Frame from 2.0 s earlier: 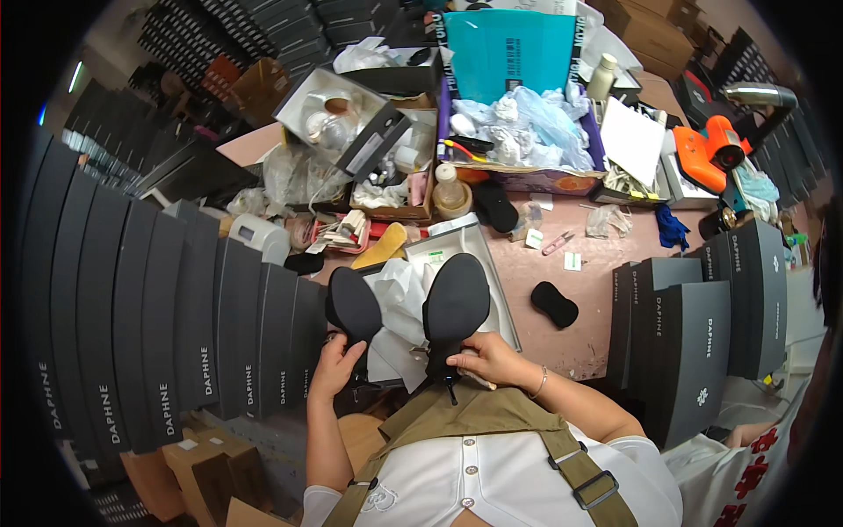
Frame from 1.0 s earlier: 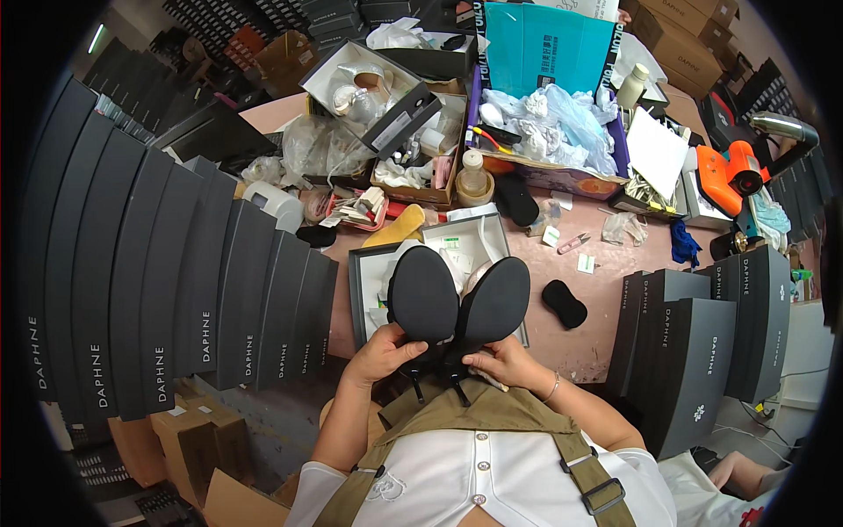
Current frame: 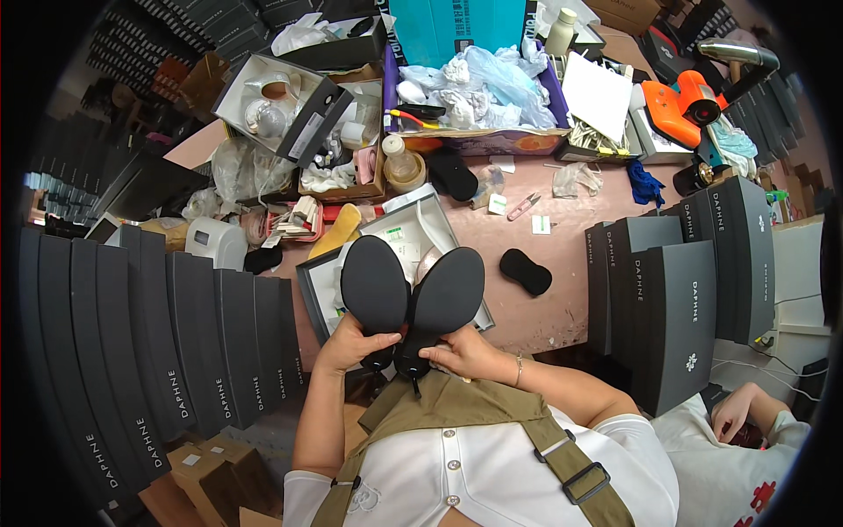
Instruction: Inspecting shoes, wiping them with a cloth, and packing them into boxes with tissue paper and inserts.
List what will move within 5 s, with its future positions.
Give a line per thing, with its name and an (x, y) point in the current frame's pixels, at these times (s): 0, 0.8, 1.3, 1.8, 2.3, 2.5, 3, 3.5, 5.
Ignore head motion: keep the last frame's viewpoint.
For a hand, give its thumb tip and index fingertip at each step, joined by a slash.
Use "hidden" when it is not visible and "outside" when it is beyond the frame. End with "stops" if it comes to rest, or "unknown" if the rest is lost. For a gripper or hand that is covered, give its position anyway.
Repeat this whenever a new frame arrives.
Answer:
black high-heeled shoe: (439, 308) (597, 327) (632, 362) (658, 381) (700, 359) (711, 384) hidden hidden hidden
black high-heeled shoe: (375, 300) (561, 287) (622, 316) (646, 316) (704, 289) (704, 289) hidden hidden hidden
small stained wiping cloth: hidden (569, 393) (603, 410) (652, 418) (693, 408) (652, 364) (552, 274) (541, 236) (541, 236)
pink satin high-heeled shoe: (427, 266) (427, 266) (427, 266) (427, 266) (427, 266) (427, 266) (427, 266) (416, 288) (420, 300)
left hand: (398, 338)/(399, 315) (570, 321)/(577, 311) (631, 341)/(628, 340) (684, 305)/(684, 307) (594, 420)/(632, 389) (570, 424)/(608, 395) (490, 360)/(496, 337) (436, 316)/(421, 307) (344, 291)/(327, 275)
right hand: (425, 354)/(423, 342) (560, 357)/(557, 349) (607, 377)/(603, 361) (680, 383)/(664, 366) (723, 371)/(724, 350) (689, 388)/(691, 371) (561, 253)/(553, 251) (459, 289)/(458, 286) (489, 318)/(465, 300)

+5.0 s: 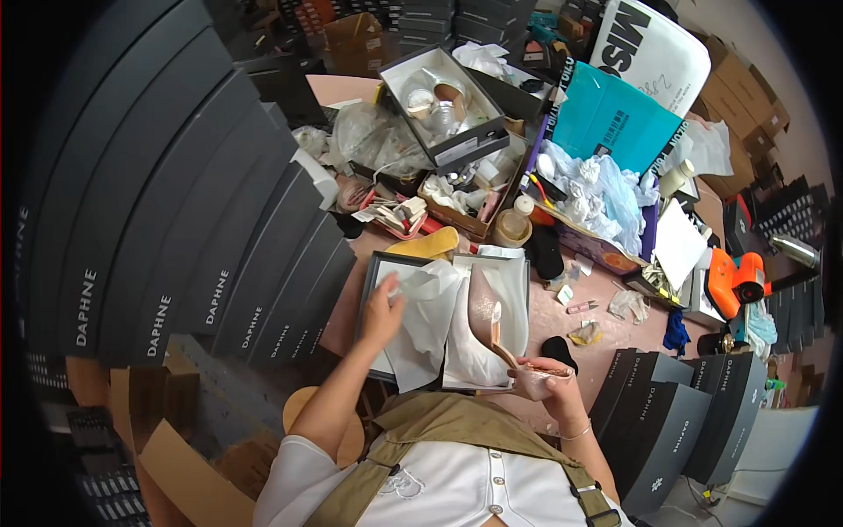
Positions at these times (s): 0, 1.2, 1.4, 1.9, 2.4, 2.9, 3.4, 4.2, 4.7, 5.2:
pink satin high-heeled shoe: (501, 340) (536, 348) (508, 373) (519, 349) (524, 364) (529, 376) (567, 398) hidden hidden hidden
white tissue shoe bag: (421, 316) (431, 303) (424, 296) (469, 311) (501, 334) (511, 347) (537, 338) (583, 348) (595, 374) (574, 382)
left hand: (410, 297)/(403, 275) (434, 285)/(436, 273) (427, 271)/(427, 260) (447, 294)/(446, 284) (499, 335)/(505, 325) (504, 327)/(504, 322) (513, 337)/(519, 332) (567, 445)/(586, 440) (602, 469)/(614, 460) (554, 476)/(565, 467)
right hand: (544, 379)/(525, 357) (592, 374)/(566, 370) (590, 374)/(547, 377) (582, 363)/(546, 359) (579, 371)/(549, 368) (578, 388)/(546, 379) (588, 409)/(558, 385) (584, 397)/(581, 376) unknown

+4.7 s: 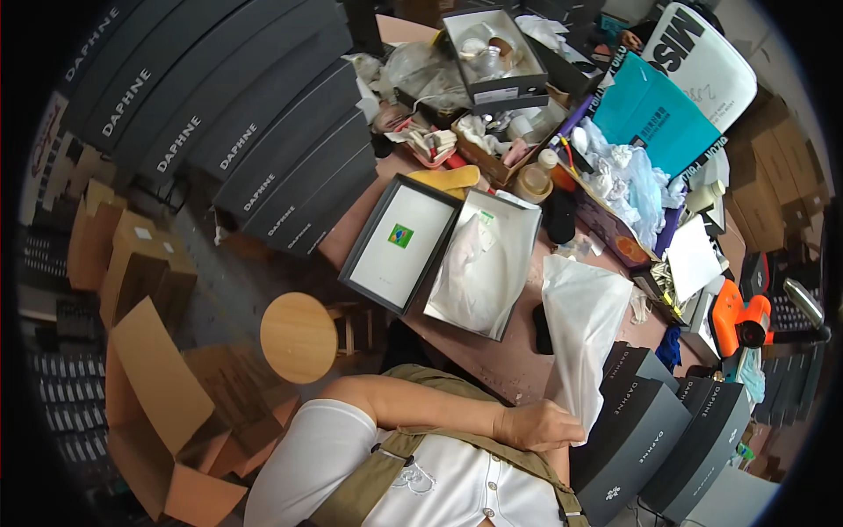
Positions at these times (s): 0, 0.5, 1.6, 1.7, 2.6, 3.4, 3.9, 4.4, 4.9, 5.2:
white tissue shoe bag: (580, 332) (560, 323) (547, 338) (563, 368) (486, 254) hidden hidden hidden hidden hidden
dark gray shoebox lid: (400, 242) (400, 242) (400, 242) (400, 242) (400, 242) (443, 267) (457, 288) (469, 293) hidden (726, 513)
gray shoebox with white lining: (482, 265) (482, 265) (482, 265) (482, 265) (482, 265) (482, 265) (451, 296) (461, 298) hidden (723, 509)
left hand: (562, 451)/(577, 443) (510, 435)/(524, 429) (528, 295)/(518, 251) (555, 328)/(556, 282) (462, 297)/(469, 292) (396, 318)/(409, 305) (413, 292)/(421, 289) (399, 302)/(430, 304) (547, 510)/(583, 505) (552, 491)/(583, 495)

